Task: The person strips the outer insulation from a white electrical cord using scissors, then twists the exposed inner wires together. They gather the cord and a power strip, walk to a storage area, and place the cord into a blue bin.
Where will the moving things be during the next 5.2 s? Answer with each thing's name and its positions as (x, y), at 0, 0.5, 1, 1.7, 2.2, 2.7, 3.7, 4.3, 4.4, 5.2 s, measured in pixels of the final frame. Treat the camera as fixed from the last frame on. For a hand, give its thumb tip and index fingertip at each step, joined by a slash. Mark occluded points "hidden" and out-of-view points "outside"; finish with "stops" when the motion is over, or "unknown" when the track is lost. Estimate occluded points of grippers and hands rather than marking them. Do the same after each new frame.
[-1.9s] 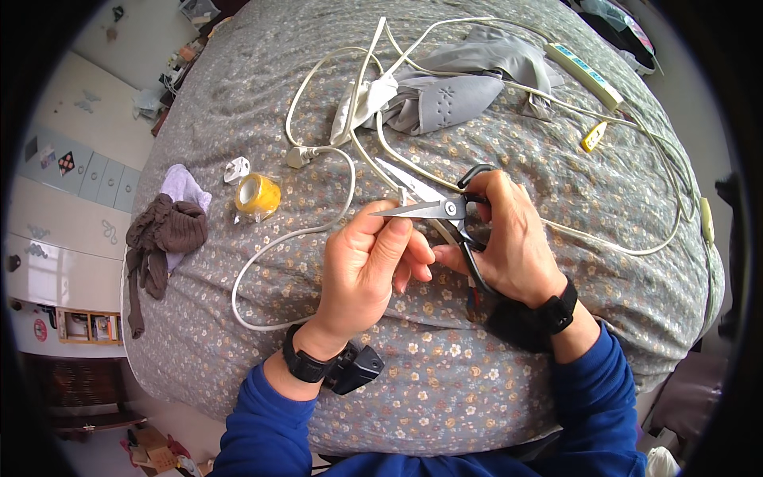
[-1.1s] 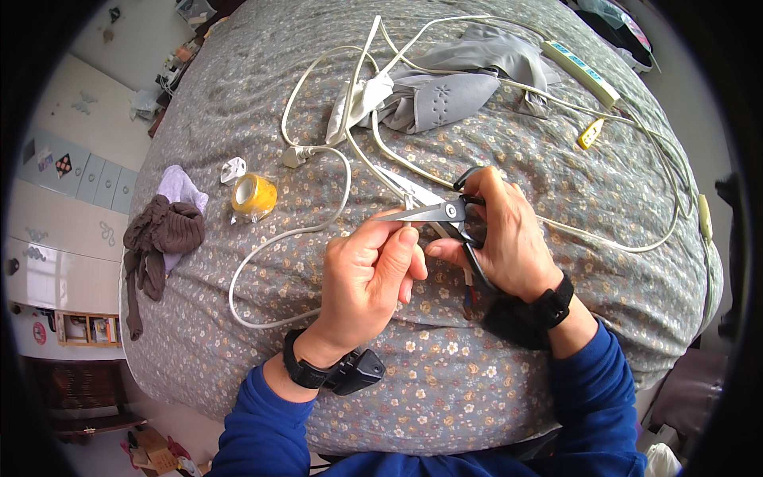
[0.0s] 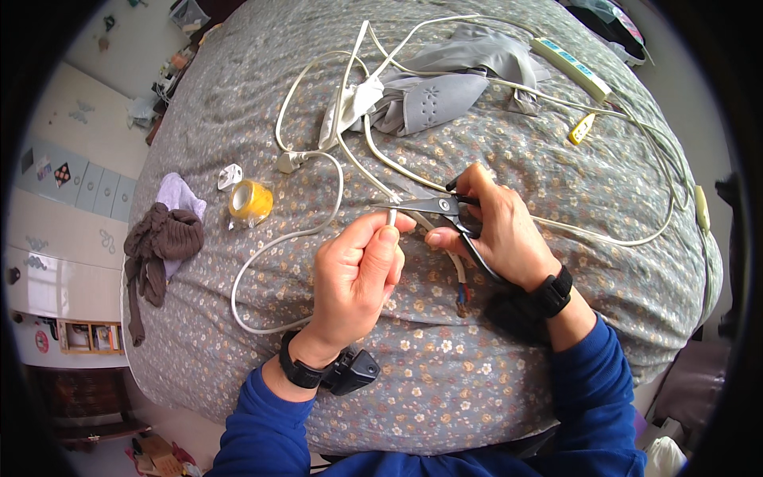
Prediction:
black-handled scissors: (449, 206) (472, 194) (522, 138) (542, 141) stops
white electrical cord with plug: (261, 249) (265, 246) (256, 254) (270, 244) (282, 243) (285, 243) (305, 248) (292, 248) stops
left hand: (390, 227)/(409, 225) (382, 240)/(402, 238) (378, 234)/(398, 222) (428, 257)/(431, 245) (423, 254)/(439, 254) (427, 259)/(435, 255) (434, 259)/(450, 255) (445, 267)/(423, 243) (438, 263)/(420, 244) (426, 251)/(421, 242)
right hand: (427, 243)/(465, 196) (444, 198)/(486, 182) (527, 175)/(550, 139) (445, 248)/(448, 226) (452, 229)/(442, 237) (446, 251)/(441, 246) (461, 247)/(446, 253) (458, 257)/(448, 255) (455, 260)/(445, 253) (432, 274)/(434, 260)

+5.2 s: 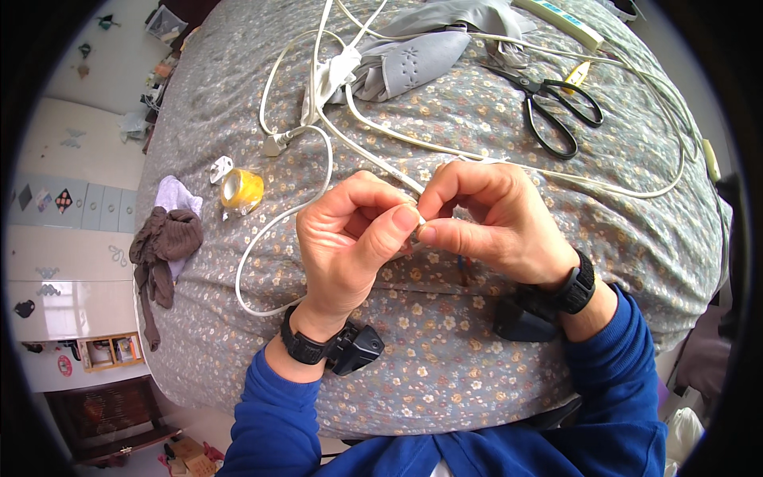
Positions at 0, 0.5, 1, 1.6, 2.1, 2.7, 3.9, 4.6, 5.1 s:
left hand: (410, 214)/(405, 205) (392, 203)/(407, 192) (399, 203)/(412, 188) (401, 217)/(412, 199) (409, 222)/(413, 209) (408, 233)/(417, 222) (377, 187)/(385, 176) (396, 205)/(397, 202) (399, 203)/(402, 198)
right hand: (422, 239)/(424, 224) (432, 214)/(422, 214) (438, 199)/(419, 202) (440, 194)/(421, 205) (438, 198)/(423, 213) (442, 203)/(429, 234) (460, 160)/(441, 143) (422, 220)/(427, 240) (420, 223)/(423, 244)

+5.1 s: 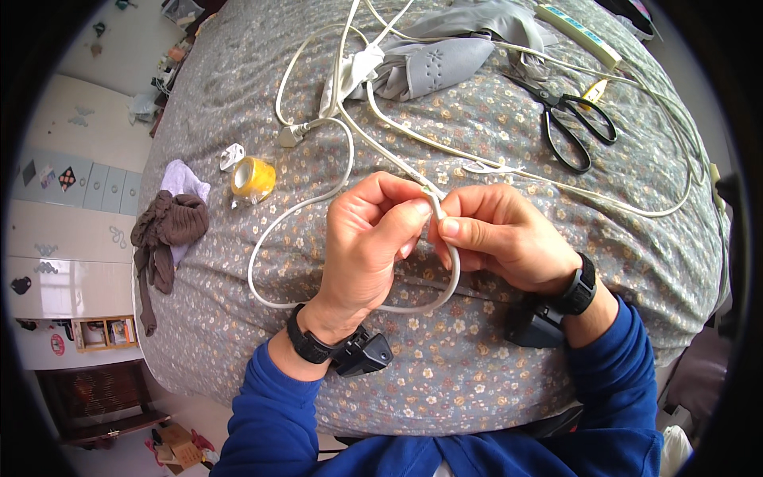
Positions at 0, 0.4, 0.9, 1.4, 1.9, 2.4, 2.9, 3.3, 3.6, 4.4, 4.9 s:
left hand: (419, 203)/(423, 199) (406, 187)/(423, 199) (407, 192)/(430, 185) (412, 204)/(426, 204) (434, 237)/(443, 247) (417, 205)/(434, 239) (433, 215)/(442, 239) (443, 235)/(433, 244) (438, 242)/(429, 249) (428, 240)/(418, 253) (416, 210)/(423, 206)
right hand: (440, 224)/(440, 246) (443, 223)/(442, 232) (449, 215)/(442, 230) (463, 189)/(452, 211) (456, 207)/(448, 227) (449, 203)/(442, 219) (451, 228)/(428, 207) (437, 236)/(419, 217) (442, 225)/(431, 207) (436, 239)/(431, 237) (442, 222)/(428, 232)

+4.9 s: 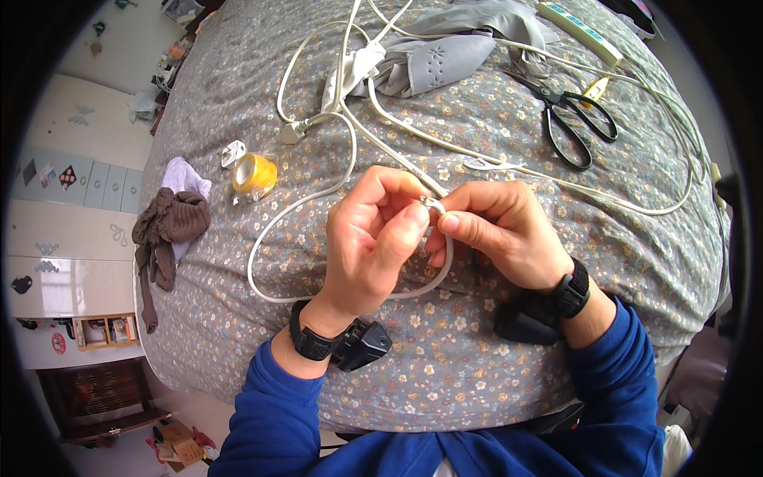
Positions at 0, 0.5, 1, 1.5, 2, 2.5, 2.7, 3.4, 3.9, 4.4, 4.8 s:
left hand: (418, 207)/(424, 202) (427, 215)/(438, 207) (397, 186)/(412, 167) (427, 207)/(438, 193) (441, 233)/(453, 218) (451, 238)/(457, 229) (447, 239)/(458, 232) (431, 227)/(448, 201) (431, 212)/(436, 198) (456, 214)/(442, 174) (438, 205)/(434, 202)
right hand: (444, 219)/(430, 228) (445, 221)/(430, 234) (507, 143)/(490, 143) (453, 246)/(457, 228) (456, 232)/(454, 226) (461, 243)/(432, 220) (465, 248)/(431, 217) (451, 238)/(437, 235) (449, 233)/(446, 239) (457, 197)/(458, 203) (485, 160)/(494, 141)

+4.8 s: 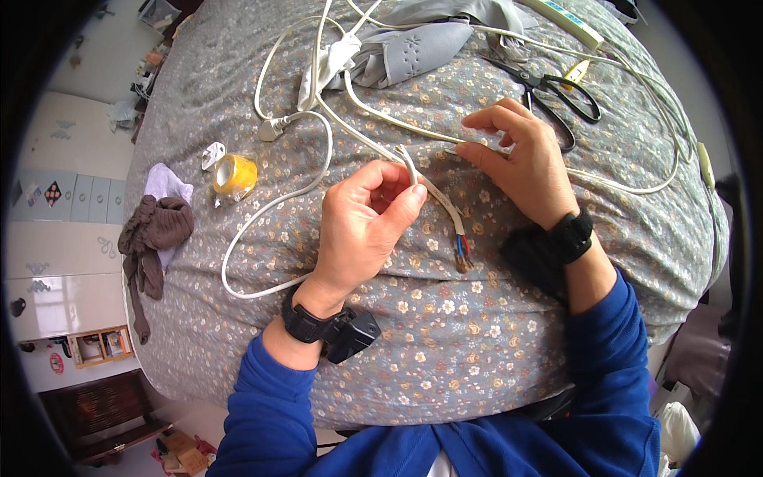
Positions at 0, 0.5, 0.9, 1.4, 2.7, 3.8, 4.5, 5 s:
black-handled scissors: (534, 83) (541, 103) (546, 113) (523, 51) (419, 156) (434, 153) (505, 88) (458, 127)
white electrical cord with plug: (256, 215) (245, 217) (242, 217) (233, 226) (228, 218) (241, 208) (238, 210) (250, 206)
left hand: (421, 194)/(416, 191) (389, 171)/(406, 151) (368, 155)/(389, 136) (350, 147)/(381, 128) (378, 178)/(386, 166) (381, 193)/(387, 163) (385, 210)/(400, 180) (387, 195)/(409, 175)
right hand: (467, 146)/(475, 127) (524, 110)/(546, 89) (537, 116)/(566, 106) (528, 113)/(543, 63) (396, 238)/(429, 118) (408, 213)/(442, 117) (455, 96)/(482, 103) (480, 142)/(483, 115)

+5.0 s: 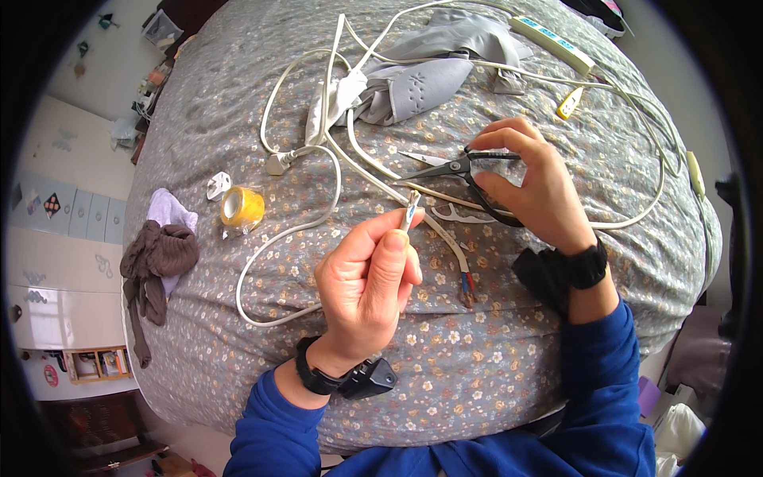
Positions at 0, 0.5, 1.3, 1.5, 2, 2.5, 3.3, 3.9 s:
black-handled scissors: (460, 167) (465, 164) (465, 164) (465, 164) (462, 166) (455, 176) (443, 177) (445, 180)
white electrical cord with plug: (267, 244) (272, 240) (285, 237) (286, 238) (269, 246) (263, 249) (250, 259) (248, 254)
left hand: (398, 236)/(417, 216) (423, 241)/(420, 224) (411, 230)/(439, 235) (407, 229)/(441, 243) (377, 206)/(413, 196) (366, 204)/(393, 190) (343, 196)/(366, 180) (354, 202)/(375, 196)
right hand: (480, 179)/(482, 153) (446, 208)/(446, 217) (446, 210)/(435, 214) (448, 212)/(433, 215) (491, 182)/(496, 148) (487, 197)/(486, 152) (446, 228)/(445, 145) (445, 219)/(448, 138)

